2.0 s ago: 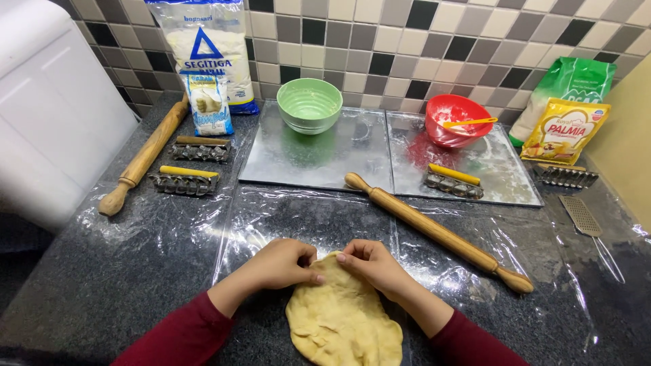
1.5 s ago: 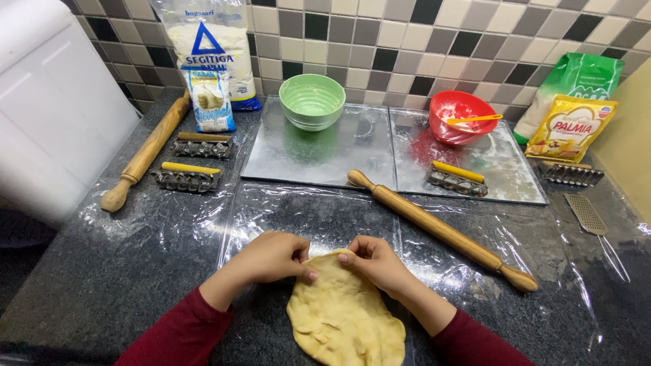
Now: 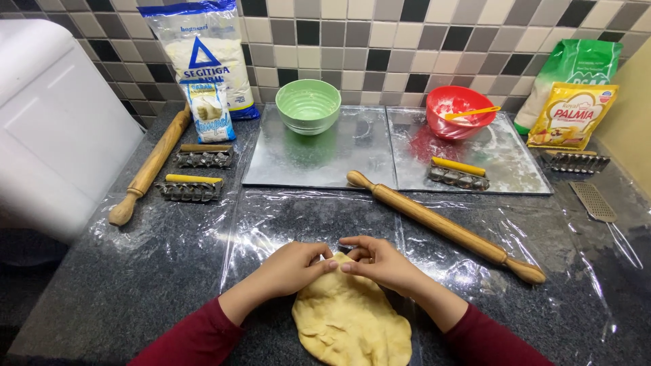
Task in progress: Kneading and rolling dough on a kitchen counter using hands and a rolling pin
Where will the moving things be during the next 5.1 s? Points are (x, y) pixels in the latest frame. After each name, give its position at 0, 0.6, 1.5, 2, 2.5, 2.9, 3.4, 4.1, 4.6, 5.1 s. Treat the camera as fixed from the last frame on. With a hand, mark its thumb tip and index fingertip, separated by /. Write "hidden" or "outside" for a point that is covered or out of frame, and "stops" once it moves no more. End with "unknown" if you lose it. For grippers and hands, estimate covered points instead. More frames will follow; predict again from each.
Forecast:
pale yellow dough sheet: (349, 314) (350, 310) (348, 300) (348, 305) (348, 311) (349, 302) (356, 289) (355, 290) (354, 285) (354, 283)
left hand: (331, 264)/(330, 265) (320, 287)/(313, 272) (331, 250)/(335, 251) (337, 256)/(323, 264) (342, 258)/(338, 260) (335, 252)/(348, 246) (334, 247)/(329, 259) (335, 236)/(339, 255) (334, 246)/(330, 254) (329, 240)/(330, 244)
right hand: (342, 269)/(340, 243) (344, 264)/(350, 258) (365, 250)/(348, 251) (344, 259)/(350, 263) (343, 267)/(352, 270) (354, 257)/(361, 263) (359, 236)/(359, 245) (358, 236)/(357, 242) (361, 231)/(361, 239) (365, 228)/(363, 237)

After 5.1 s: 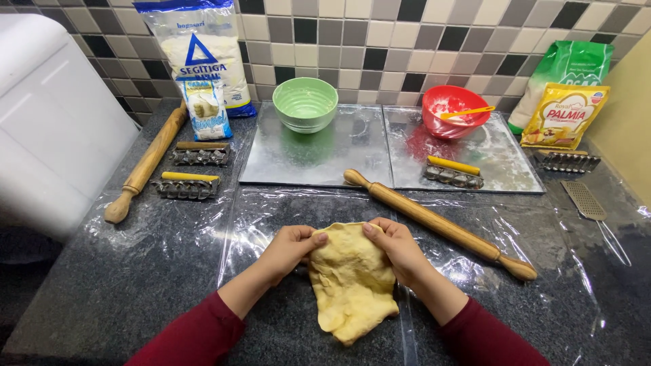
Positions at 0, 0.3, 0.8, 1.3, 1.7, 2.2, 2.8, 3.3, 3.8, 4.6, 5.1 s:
pale yellow dough sheet: (352, 281) (355, 278) (343, 267) (339, 281) (338, 287) (335, 289) (332, 291) (332, 288) (325, 299) stops
left hand: (328, 238)/(328, 241) (333, 268)/(336, 252) (327, 248)/(326, 228) (338, 256)/(341, 229) (332, 261)/(335, 265) (335, 268)/(331, 257) (337, 256)/(335, 251) (336, 239)/(322, 256) (329, 248)/(327, 258) (334, 259)/(336, 239) (334, 257)/(330, 245)
right hand: (363, 226)/(361, 235) (375, 225)/(370, 234) (376, 208)/(367, 218) (349, 248)/(353, 246) (369, 228)/(368, 235) (345, 256)/(341, 237) (340, 261)/(338, 251) (348, 233)/(350, 251) (344, 254)/(346, 256) (339, 262)/(339, 251) (342, 263)/(349, 256)

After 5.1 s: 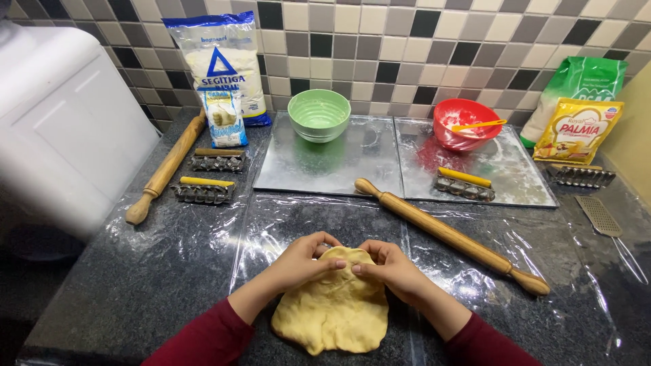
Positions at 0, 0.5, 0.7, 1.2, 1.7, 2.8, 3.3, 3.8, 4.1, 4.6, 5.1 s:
pale yellow dough sheet: (334, 304) (334, 307) (334, 306) (333, 304) (335, 303) (337, 297) (337, 295) (362, 271) (357, 272) (354, 264) (353, 263)
left hand: (345, 264)/(341, 252) (345, 282)/(325, 271) (339, 285)/(334, 271) (324, 279)/(322, 274) (338, 253)/(337, 259) (321, 266)/(312, 255) (323, 253)/(313, 253) (323, 263)/(332, 235) (319, 259)/(315, 229) (306, 253)/(309, 210) (332, 239)/(324, 230)
right hand: (352, 270)/(359, 263) (347, 276)/(347, 277) (349, 276)/(354, 274) (350, 273)/(358, 270) (360, 248)/(361, 264) (363, 242)/(363, 261) (364, 241)/(365, 259) (398, 222)/(392, 246) (384, 256)/(388, 223) (406, 251)/(402, 211) (384, 232)/(394, 233)

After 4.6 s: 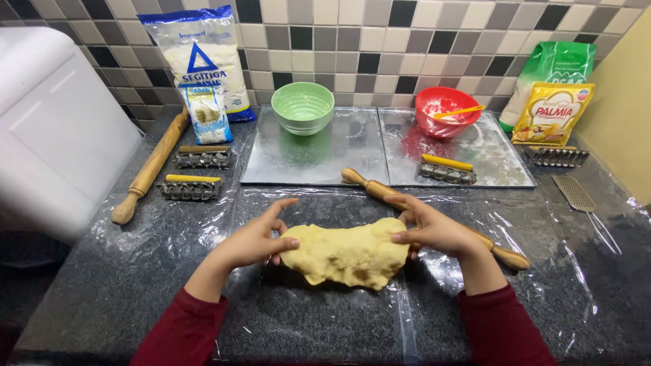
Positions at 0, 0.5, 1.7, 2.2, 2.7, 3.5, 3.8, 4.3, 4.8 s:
pale yellow dough sheet: (344, 253) (343, 253) (345, 233) (322, 236) (337, 214) (333, 259) stops
wooden rolling pin: (432, 218) (432, 218) (432, 218) (432, 218) (432, 218) (432, 218) (432, 221) (361, 236) (335, 252)
left hand: (296, 245)/(298, 204) (322, 232)/(314, 223) (299, 233)/(308, 227) (271, 222)/(294, 211) (290, 224)/(300, 219) (335, 282)/(320, 220) (306, 228)/(289, 186) (321, 252)/(316, 213) (330, 237)/(327, 198)
right hand: (394, 239)/(388, 201) (373, 222)/(382, 223) (371, 232)/(373, 227) (375, 230)/(373, 222) (385, 223)/(380, 216) (332, 261)/(337, 218) (414, 210)/(433, 181) (378, 251)/(379, 226) (335, 244)/(346, 207)

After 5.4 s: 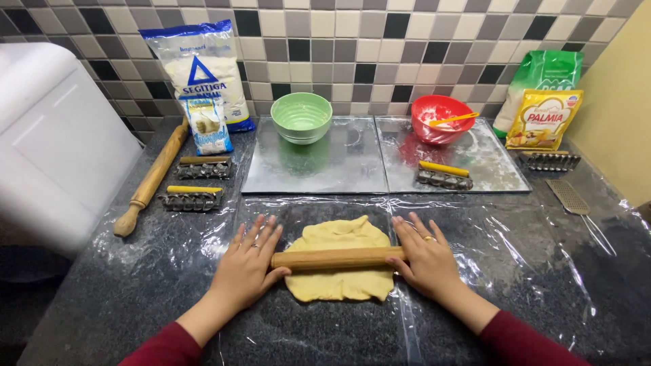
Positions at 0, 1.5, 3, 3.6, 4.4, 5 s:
wooden rolling pin: (337, 258) (334, 210) (336, 219) (413, 197) (428, 208) (432, 219)
left hand: (292, 271)/(281, 228) (319, 193)/(306, 160) (320, 209)/(314, 191) (327, 212)/(325, 205) (327, 211)/(331, 201) (339, 261)/(337, 224)
right hand: (387, 259)/(394, 222) (344, 196)/(359, 169) (355, 230)/(360, 214) (429, 210)/(430, 194) (413, 188)/(420, 174) (360, 231)/(358, 232)

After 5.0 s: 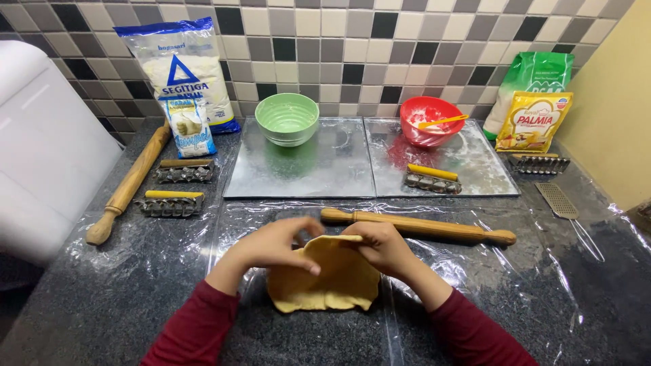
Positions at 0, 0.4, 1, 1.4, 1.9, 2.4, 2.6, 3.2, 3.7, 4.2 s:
pale yellow dough sheet: (325, 274) (336, 247) (308, 289) (312, 294) (317, 300) (314, 282) stops
wooden rolling pin: (419, 227) (419, 227) (419, 227) (419, 227) (419, 227) (419, 227) (419, 227) (419, 227) (417, 229) (320, 263)
left hand: (320, 275)/(321, 234) (304, 235)/(303, 234) (282, 231)/(283, 231) (288, 252)/(285, 239) (261, 278)/(271, 263) (275, 226)/(273, 221) (285, 238)/(277, 221) (292, 271)/(286, 205) (277, 225)/(264, 188) (298, 264)/(289, 222)
right hand: (344, 242)/(341, 243) (367, 218)/(364, 217) (353, 265)/(345, 253) (335, 258)/(337, 255) (370, 297)/(369, 288) (348, 254)/(346, 242) (349, 254)/(347, 238) (351, 284)/(365, 265) (409, 242)/(412, 211) (326, 272)/(325, 249)

